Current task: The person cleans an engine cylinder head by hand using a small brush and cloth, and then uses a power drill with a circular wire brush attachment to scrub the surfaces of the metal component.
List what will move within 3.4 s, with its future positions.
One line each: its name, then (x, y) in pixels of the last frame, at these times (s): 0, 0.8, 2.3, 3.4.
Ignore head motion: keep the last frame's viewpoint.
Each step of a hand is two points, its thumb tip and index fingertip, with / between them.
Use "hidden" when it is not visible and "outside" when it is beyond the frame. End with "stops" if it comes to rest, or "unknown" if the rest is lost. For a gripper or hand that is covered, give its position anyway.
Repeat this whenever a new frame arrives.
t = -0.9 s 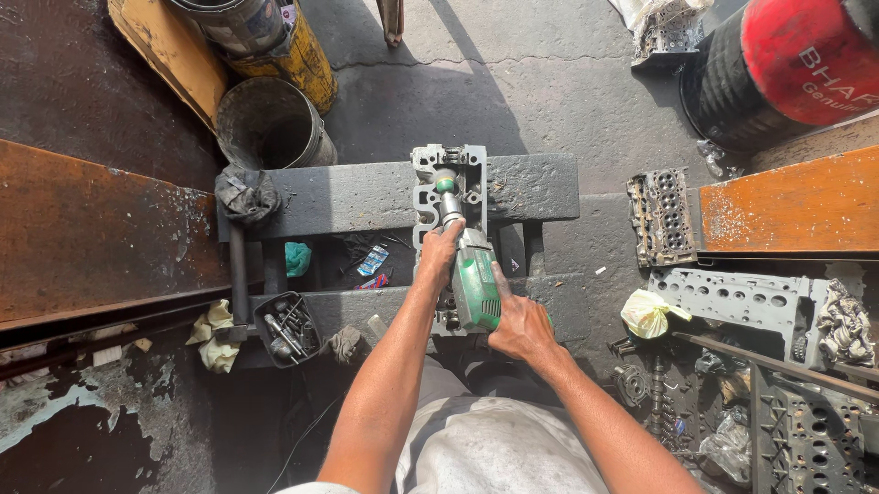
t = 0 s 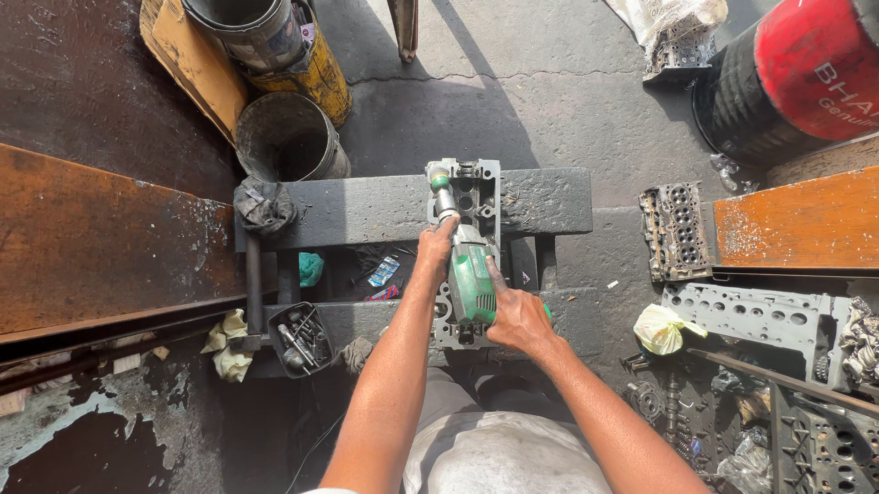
green power drill with wire brush: (468, 263) (462, 268) (458, 245) (443, 242)
left hand: (454, 219)/(458, 228) (446, 224)/(451, 233) (452, 194)/(456, 205) (433, 193)/(437, 201)
right hand: (501, 327)/(492, 252) (500, 332)/(485, 257) (485, 306)/(489, 230) (471, 303)/(470, 227)

